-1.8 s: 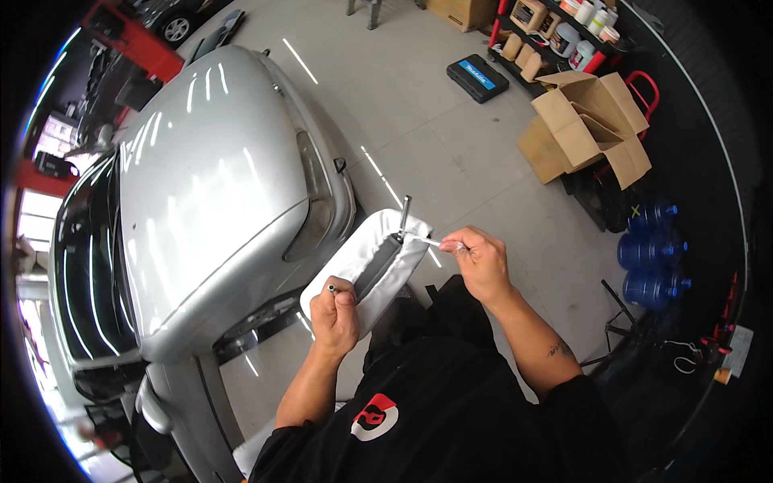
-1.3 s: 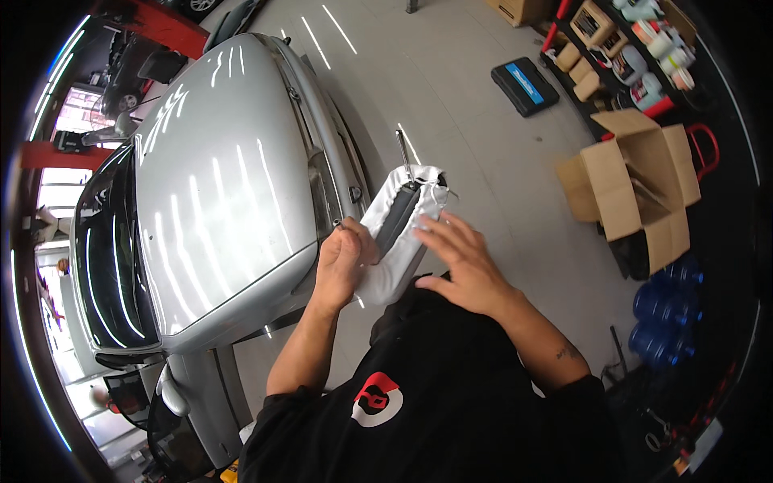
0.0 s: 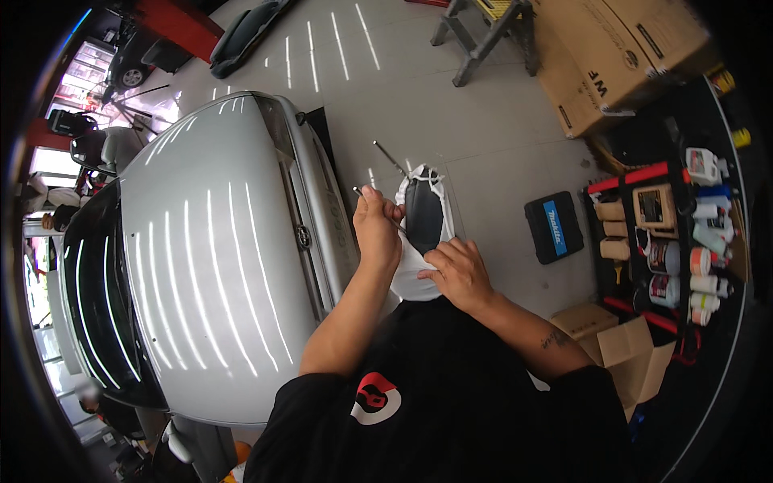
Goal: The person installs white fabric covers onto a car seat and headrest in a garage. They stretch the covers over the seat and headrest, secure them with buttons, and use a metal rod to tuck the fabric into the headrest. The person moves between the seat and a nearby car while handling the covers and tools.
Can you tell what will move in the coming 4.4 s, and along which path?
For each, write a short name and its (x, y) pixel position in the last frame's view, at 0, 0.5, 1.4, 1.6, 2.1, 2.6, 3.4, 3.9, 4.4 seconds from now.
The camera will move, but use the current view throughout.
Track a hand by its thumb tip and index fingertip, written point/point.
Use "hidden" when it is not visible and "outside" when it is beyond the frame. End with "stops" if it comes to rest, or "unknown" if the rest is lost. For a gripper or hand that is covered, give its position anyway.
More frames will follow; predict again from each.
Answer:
gray headrest with metal posts: (423, 227) (381, 87) outside outside outside outside (194, 7) (159, 34) (149, 41)
white fabric headrest cover: (419, 263) (395, 107) outside outside outside outside (200, 4) (164, 30) (154, 36)
left hand: (363, 184)/(380, 202) (397, 53)/(405, 66) outside outside outside outside (161, 35)/(170, 28) (135, 49)/(143, 44) (126, 61)/(132, 56)
right hand: (423, 275)/(431, 261) (447, 92)/(454, 82) outside outside outside outside outside/(197, 1) (170, 31)/(168, 30) (151, 38)/(152, 38)

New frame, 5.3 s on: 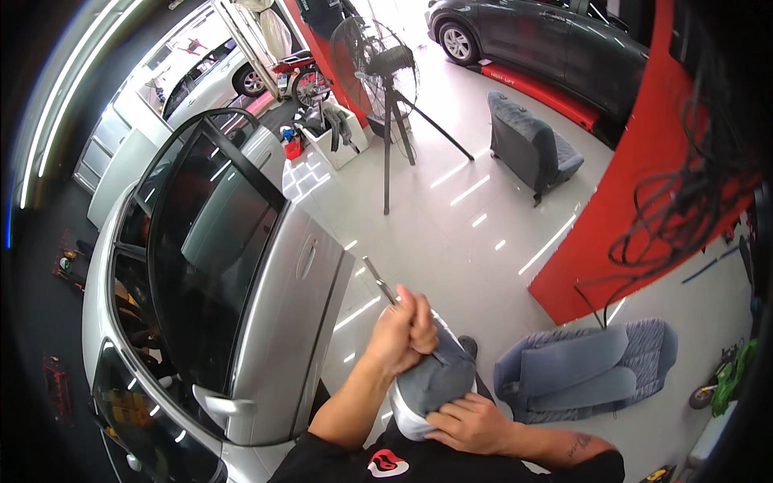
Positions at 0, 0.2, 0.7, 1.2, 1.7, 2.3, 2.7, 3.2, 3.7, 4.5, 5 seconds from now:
gray headrest with metal posts: (432, 377) (436, 253) (432, 208) (401, 149) (428, 97) (440, 80) (438, 81) (442, 76) (443, 71) (443, 76) (433, 79)
white fabric headrest cover: (413, 413) (423, 219) (434, 179) (402, 134) (429, 86) (438, 74) (432, 74) (434, 68) (442, 64) (454, 83) (451, 87)
left hand: (381, 289)/(404, 328) (437, 242)/(454, 299) (425, 146)/(442, 174) (404, 116)/(407, 132) (403, 67)/(414, 80) (429, 55)/(437, 75) (435, 56)/(441, 74) (420, 39)/(430, 58) (420, 30)/(431, 51) (407, 28)/(431, 30) (440, 35)/(446, 51)
right hand: (438, 433)/(435, 424) (527, 256)/(524, 239) (493, 196)/(484, 197) (479, 154)/(475, 153) (476, 109)/(467, 104) (471, 94)/(472, 92) (464, 93)/(465, 96) (473, 92)/(466, 97) (479, 97)/(470, 95) (483, 106)/(476, 109) (467, 88)/(461, 99)

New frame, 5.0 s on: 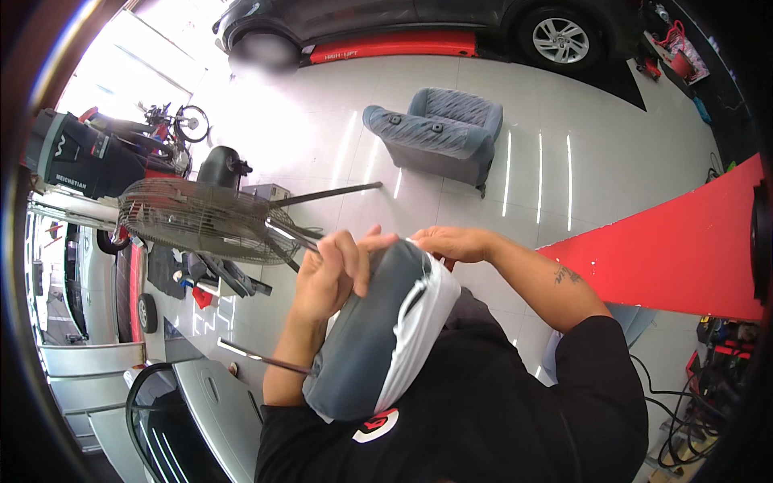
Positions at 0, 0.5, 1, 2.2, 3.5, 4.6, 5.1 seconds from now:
gray headrest with metal posts: (374, 328) (357, 311) (367, 318) (448, 236) (406, 67) (438, 129) (438, 129)
white fabric headrest cover: (420, 328) (399, 328) (388, 378) (428, 276) (553, 182) (513, 175) (496, 104)
left hand: (314, 244)/(356, 263) (295, 182)/(322, 211) (337, 207)/(354, 230) (391, 228)/(395, 240) (361, 35)/(376, 49) (436, 147)/(433, 151) (496, 138)/(494, 122)
right hand: (411, 249)/(401, 253) (412, 289)/(401, 245) (442, 345)/(457, 310) (457, 267)/(473, 260) (564, 191)/(548, 176) (534, 169)/(531, 182) (531, 94)/(504, 99)

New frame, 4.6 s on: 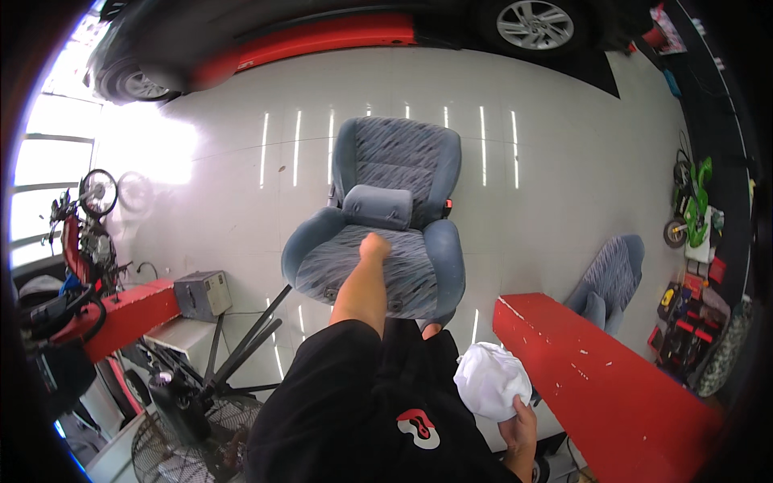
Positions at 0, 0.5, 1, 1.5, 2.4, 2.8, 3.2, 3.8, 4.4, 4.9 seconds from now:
white fabric headrest cover: (492, 380) (487, 314) (399, 428) (349, 459) (264, 464) (239, 459) (196, 408) (182, 352) (186, 347) (177, 356)
left hand: (383, 245)/(379, 245) (479, 354)/(478, 319) (392, 433)/(385, 427) outside/(330, 476) (305, 467)/(308, 465) (274, 463)/(272, 458) (235, 430)/(236, 428) (219, 418)/(221, 417) (197, 373)/(199, 375) (181, 376)/(185, 368)
right hand: (516, 395)/(510, 378) (543, 337)/(500, 312) (394, 418)/(384, 421) (340, 456)/(334, 449) (256, 457)/(253, 458) (232, 453)/(232, 450) (194, 404)/(190, 399) (186, 361)/(184, 351) (184, 347)/(181, 341) (182, 378)/(172, 363)

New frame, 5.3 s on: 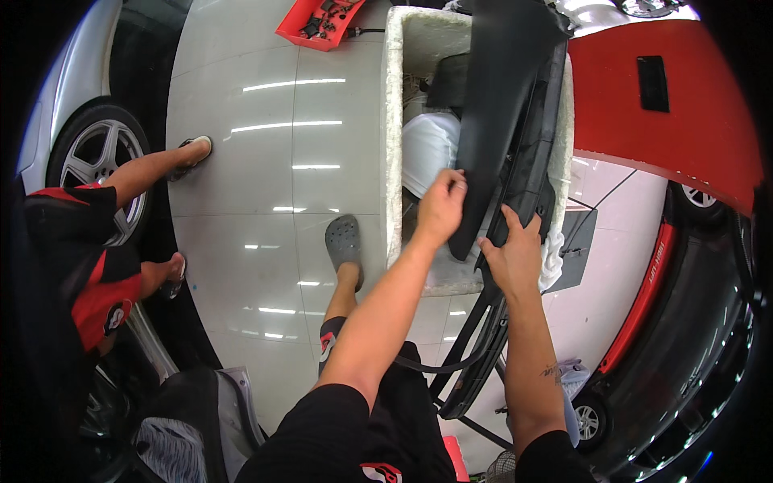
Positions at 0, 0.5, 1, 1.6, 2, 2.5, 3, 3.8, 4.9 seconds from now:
headrest in a white cover: (429, 151) (432, 164) (441, 169) (478, 210) (462, 196) (218, 446) (205, 401) (214, 286) hidden
wide dark plastic trim panel: (495, 109) (461, 116) (465, 99) (496, 105) (479, 137) (479, 137) (479, 137) (479, 137) hidden
long straight black trim strip: (534, 139) (532, 139) (532, 136) (529, 153) (524, 146) (525, 152) (467, 141) (463, 170) hidden
left hand: (466, 183)/(467, 181) (449, 162)/(425, 111) (456, 184)/(423, 152) (465, 221)/(424, 200) (459, 357)/(319, 371) outside outside (222, 368)/(173, 363) unknown
right hand: (485, 244)/(507, 208) (485, 243)/(504, 209) (481, 241)/(502, 208) (486, 238)/(504, 207) (478, 238)/(496, 206) (479, 263)/(501, 219) (396, 256)/(437, 200) (454, 208)/(479, 191) (504, 309)/(474, 284)

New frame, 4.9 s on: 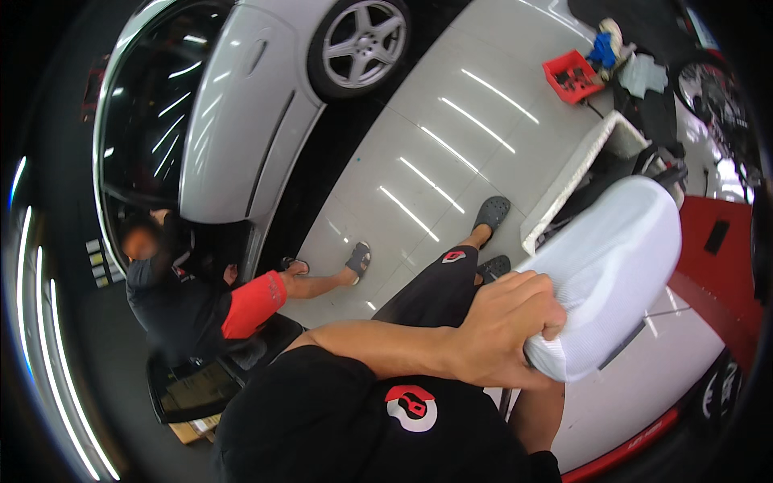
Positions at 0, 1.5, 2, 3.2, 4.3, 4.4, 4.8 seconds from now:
headrest in a white cover: (601, 275) (426, 412) (345, 467) (311, 442) (328, 460) (331, 460) (326, 476)
left hand: (544, 366)/(548, 328) (430, 322)/(443, 349) (355, 433)/(356, 440) (308, 451)/(310, 452) outside outside outside
right hand: (584, 280)/(573, 266) (420, 425)/(421, 424) (315, 474)/(321, 476) (304, 431)/(309, 434) (347, 458)/(350, 458) (351, 459)/(354, 458) outside

